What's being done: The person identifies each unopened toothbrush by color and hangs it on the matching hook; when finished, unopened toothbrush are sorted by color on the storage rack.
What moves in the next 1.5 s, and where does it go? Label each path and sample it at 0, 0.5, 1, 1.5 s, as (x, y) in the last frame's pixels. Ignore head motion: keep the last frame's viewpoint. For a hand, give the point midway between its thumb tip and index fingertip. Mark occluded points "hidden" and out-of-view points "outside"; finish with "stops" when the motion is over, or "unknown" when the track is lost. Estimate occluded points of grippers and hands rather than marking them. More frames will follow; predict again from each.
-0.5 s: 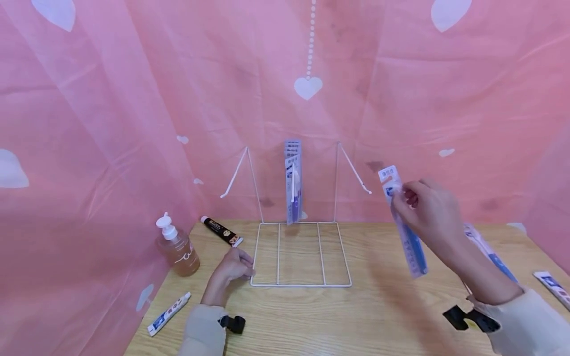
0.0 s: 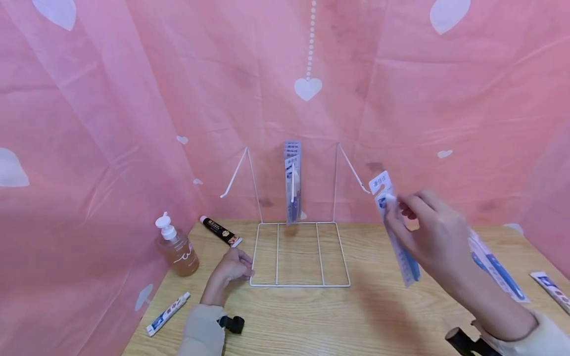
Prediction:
packaged blue toothbrush: (396, 230) (379, 235) (357, 210) (341, 183)
right hand: (404, 206) (385, 211) (369, 193) (354, 169)

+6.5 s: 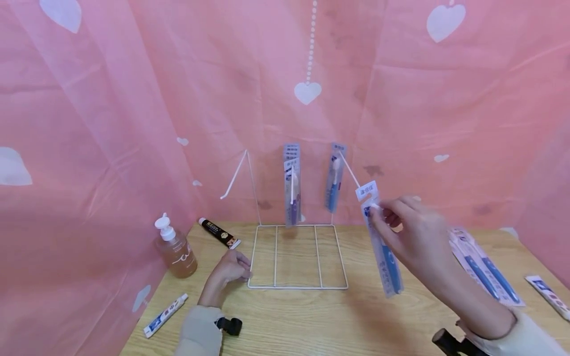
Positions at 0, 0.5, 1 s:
packaged blue toothbrush: (380, 239) (359, 218) (341, 184)
right hand: (384, 212) (367, 197) (355, 174)

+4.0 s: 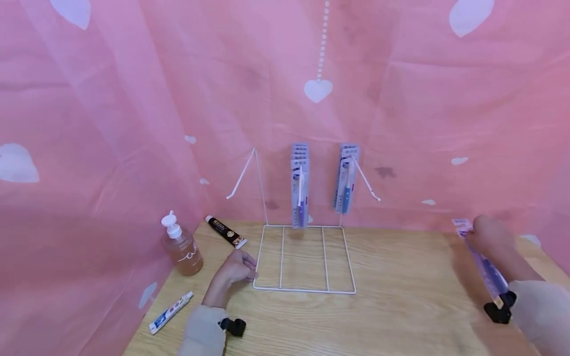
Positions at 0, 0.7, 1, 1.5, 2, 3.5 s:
packaged blue toothbrush: (464, 256) (447, 239) (424, 234) (396, 240) (383, 240) (344, 185)

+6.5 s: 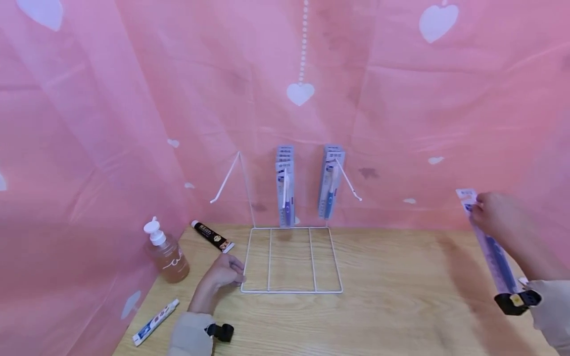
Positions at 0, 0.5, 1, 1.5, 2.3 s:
packaged blue toothbrush: hidden (432, 224) (389, 231) (367, 240) (340, 200)

